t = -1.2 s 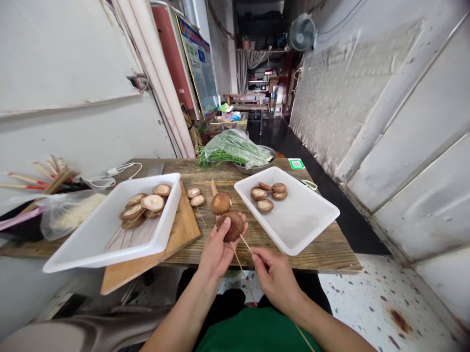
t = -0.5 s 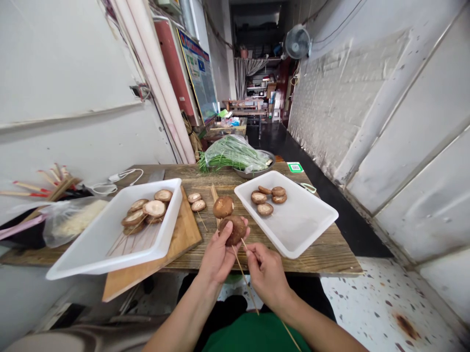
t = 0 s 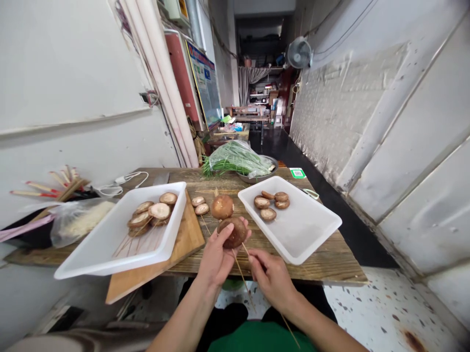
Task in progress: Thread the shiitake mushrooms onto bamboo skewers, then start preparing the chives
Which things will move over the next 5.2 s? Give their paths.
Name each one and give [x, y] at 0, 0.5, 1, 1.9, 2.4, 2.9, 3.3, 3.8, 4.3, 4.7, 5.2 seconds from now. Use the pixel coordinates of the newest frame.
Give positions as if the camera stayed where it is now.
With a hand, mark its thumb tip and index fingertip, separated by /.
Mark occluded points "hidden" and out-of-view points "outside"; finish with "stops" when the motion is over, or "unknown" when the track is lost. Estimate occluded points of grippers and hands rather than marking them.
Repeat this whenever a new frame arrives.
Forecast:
skewer with two shiitake mushrooms: [229, 226] [231, 231] [240, 233] [237, 250] [236, 252] [234, 249] [238, 239] stops
left hand: [232, 224]/[236, 219] [232, 226]/[237, 221] [221, 224]/[241, 222] [224, 224]/[231, 214] [227, 224]/[234, 217] [223, 219]/[233, 213] [246, 235]/[251, 227] [250, 237]/[258, 232] [228, 227]/[245, 221] [232, 215]/[239, 208] [232, 212]/[243, 210]
right hand: [252, 259]/[243, 257] [255, 274]/[242, 267] [261, 270]/[251, 276] [268, 285]/[256, 283] [268, 290]/[255, 282] [263, 282]/[254, 289] [261, 276]/[251, 282] [263, 271]/[254, 281] [267, 285]/[256, 284] [269, 287]/[258, 290] [265, 284]/[254, 284]

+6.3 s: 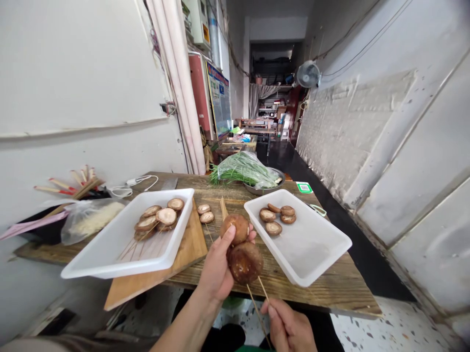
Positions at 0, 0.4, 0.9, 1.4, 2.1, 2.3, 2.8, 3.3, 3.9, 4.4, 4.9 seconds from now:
skewer with two shiitake mushrooms: [242, 255] [236, 248] [241, 255] [243, 259] [236, 249] [236, 240] [244, 248] [243, 245] [248, 255] [247, 251] [246, 251]
bamboo skewer: [268, 300] [261, 295] [267, 300] [264, 297] [260, 293] [259, 281] [261, 286] [259, 279] [273, 289] [269, 290] [262, 283]
left hand: [236, 228]/[244, 224] [227, 221]/[240, 219] [229, 218]/[242, 219] [235, 222]/[246, 224] [229, 217]/[240, 219] [226, 213]/[244, 216] [249, 237]/[253, 239] [248, 236]/[251, 238] [243, 232]/[246, 229] [244, 228]/[248, 226] [244, 225]/[248, 225]

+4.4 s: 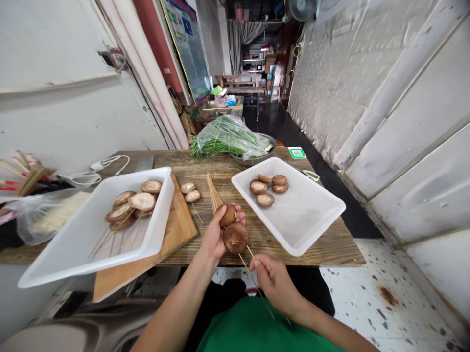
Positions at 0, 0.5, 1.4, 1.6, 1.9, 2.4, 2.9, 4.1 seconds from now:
skewer with two shiitake mushrooms: [234, 233] [233, 233] [238, 237] [237, 236] [231, 230] [232, 234] [228, 219] [217, 223]
bamboo skewer: [259, 267] [253, 262] [257, 260] [256, 259] [251, 251] [251, 254] [245, 234] [226, 245]
left hand: [229, 208]/[233, 206] [227, 206]/[233, 204] [233, 208]/[239, 204] [231, 207]/[238, 203] [223, 202]/[232, 198] [219, 206]/[225, 204] [199, 199]/[221, 194] [230, 252]/[235, 245]
right hand: [254, 261]/[252, 274] [246, 254]/[244, 266] [257, 269]/[249, 275] [255, 266]/[249, 276] [249, 259]/[245, 268] [247, 261]/[246, 273] [242, 238]/[241, 248] [222, 256]/[223, 275]

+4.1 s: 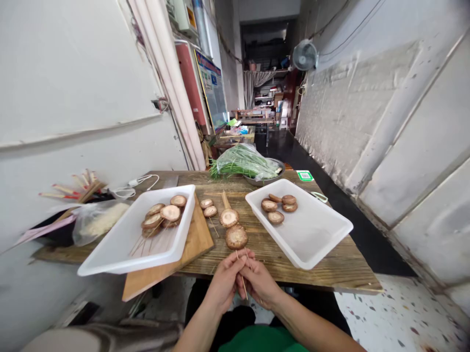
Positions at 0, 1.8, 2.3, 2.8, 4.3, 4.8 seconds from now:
skewer with two shiitake mushrooms: [234, 233] [149, 219] [149, 211] stops
bamboo skewer: [242, 254] [141, 237] [135, 234] stops
bamboo skewer: hidden hidden hidden hidden [283, 285] [360, 298]
left hand: [247, 258]/[250, 254] [147, 208]/[148, 208] [255, 301]/[254, 317] [238, 243]/[234, 243] [241, 234]/[241, 233] [288, 210]/[295, 212]
right hand: [240, 260]/[239, 280] [235, 313]/[238, 321] unknown

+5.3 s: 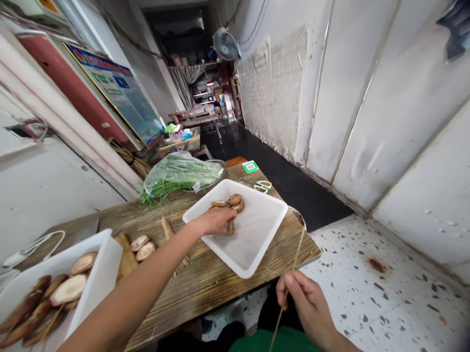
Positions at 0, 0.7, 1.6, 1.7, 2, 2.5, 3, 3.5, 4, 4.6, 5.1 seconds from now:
bamboo skewer: [286, 292] [242, 319] [211, 343] [211, 345] [210, 347] [211, 338] [217, 338] [220, 331] [211, 342] [211, 329] [213, 333]
shiitake mushroom: [228, 227] [160, 263] [171, 275] [174, 276] [173, 275] [174, 273] [174, 274] [177, 267] [170, 258] [160, 277] [181, 268]
left hand: [228, 228]/[233, 222] [154, 266]/[162, 252] [154, 292]/[158, 269] [158, 287]/[161, 269] [161, 280]/[162, 270] [163, 278]/[167, 266] [164, 278]/[168, 265] [161, 274]/[166, 256] [158, 271]/[163, 262] [142, 272]/[151, 267] [154, 267]/[172, 259]
right hand: [284, 274]/[280, 297] [235, 318]/[220, 300] [211, 342]/[190, 328] [210, 345]/[190, 331] [205, 342]/[186, 331] [207, 334]/[186, 323] [209, 334]/[190, 324] [211, 316]/[202, 306] [202, 333]/[185, 323] [202, 322]/[188, 311] [202, 323]/[187, 314]

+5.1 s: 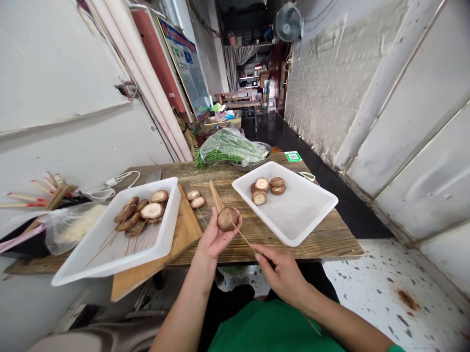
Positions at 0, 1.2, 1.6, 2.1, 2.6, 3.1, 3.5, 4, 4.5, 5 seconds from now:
bamboo skewer: [267, 266] [278, 264] [279, 264] [277, 263] [271, 262] [265, 259] [264, 264] [250, 255] [247, 250] [258, 236]
shiitake mushroom: [228, 218] [232, 214] [236, 216] [238, 217] [238, 217] [235, 221] [236, 232] [230, 231] [226, 227] [249, 228]
left hand: [216, 208]/[229, 207] [230, 207]/[237, 204] [233, 208]/[242, 205] [237, 209]/[245, 206] [237, 210]/[246, 206] [227, 208]/[239, 202] [238, 229]/[244, 214] [227, 222]/[237, 212] [230, 219]/[237, 214] [219, 212]/[227, 208]
right hand: [259, 256]/[246, 246] [269, 253]/[255, 244] [269, 252]/[255, 243] [268, 250]/[254, 242] [261, 245]/[248, 237] [259, 246]/[247, 236] [266, 266]/[251, 254] [258, 264]/[248, 259] [259, 265]/[246, 268] [265, 248]/[258, 250]

